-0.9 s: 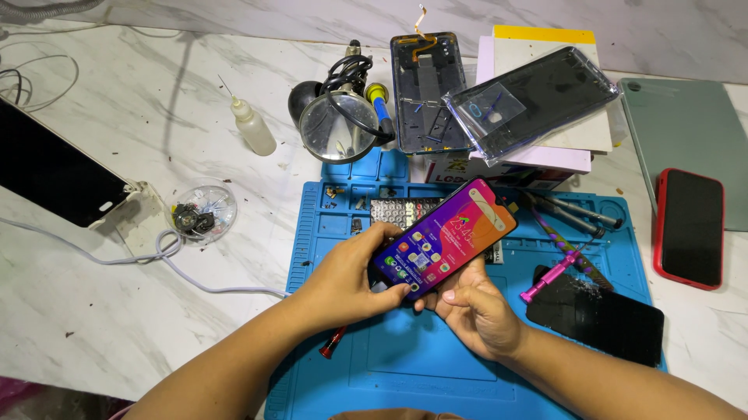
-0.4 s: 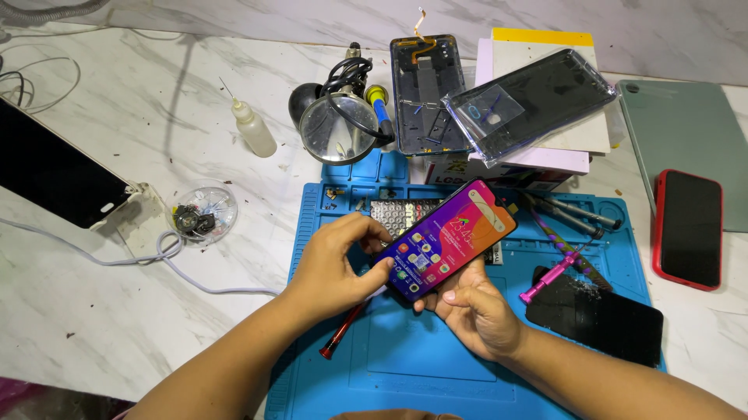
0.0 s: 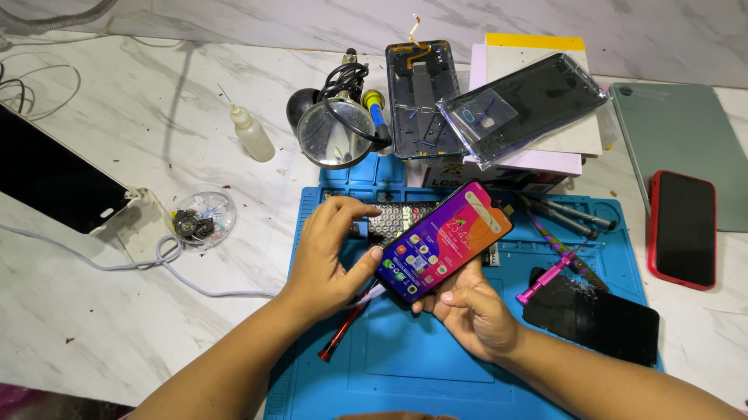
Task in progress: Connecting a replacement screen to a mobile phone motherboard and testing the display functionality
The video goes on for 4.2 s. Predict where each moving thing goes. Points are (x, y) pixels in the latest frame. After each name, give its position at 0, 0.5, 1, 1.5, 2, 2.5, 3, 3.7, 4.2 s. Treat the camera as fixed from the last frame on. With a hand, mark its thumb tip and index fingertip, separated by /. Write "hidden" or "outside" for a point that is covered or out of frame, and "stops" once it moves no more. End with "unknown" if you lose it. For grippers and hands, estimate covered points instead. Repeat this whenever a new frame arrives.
left hand: (379, 247)/(379, 216) (411, 286)/(414, 240) (414, 286)/(414, 235) (415, 287)/(413, 231) (413, 286)/(411, 232) (409, 286)/(413, 238) (416, 291)/(416, 250) (430, 321)/(438, 271) (421, 327)/(418, 273)

